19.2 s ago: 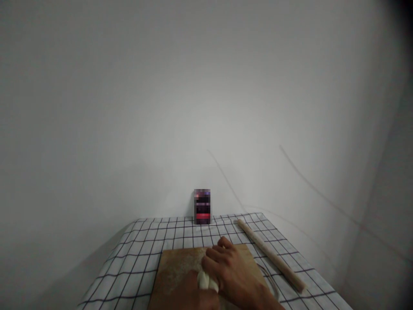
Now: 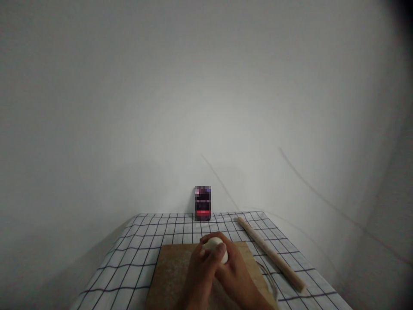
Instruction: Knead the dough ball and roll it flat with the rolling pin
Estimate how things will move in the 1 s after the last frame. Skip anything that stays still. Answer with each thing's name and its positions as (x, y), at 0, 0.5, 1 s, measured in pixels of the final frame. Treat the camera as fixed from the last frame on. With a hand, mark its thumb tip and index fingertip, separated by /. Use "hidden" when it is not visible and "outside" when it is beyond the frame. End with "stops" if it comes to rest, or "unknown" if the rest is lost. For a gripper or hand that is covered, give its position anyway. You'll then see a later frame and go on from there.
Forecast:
right hand: (205, 253)/(205, 252) (201, 253)/(198, 240) (224, 234)/(209, 240)

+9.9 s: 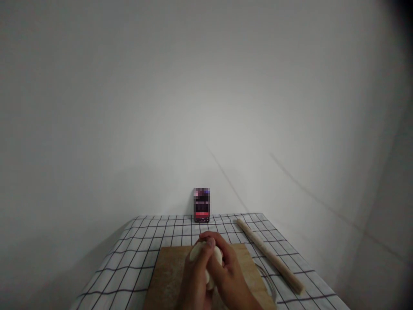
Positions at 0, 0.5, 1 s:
pale white dough: (208, 261) (206, 269) (205, 276)
right hand: (204, 249)/(201, 239) (211, 242)/(197, 245) (204, 249)/(194, 246)

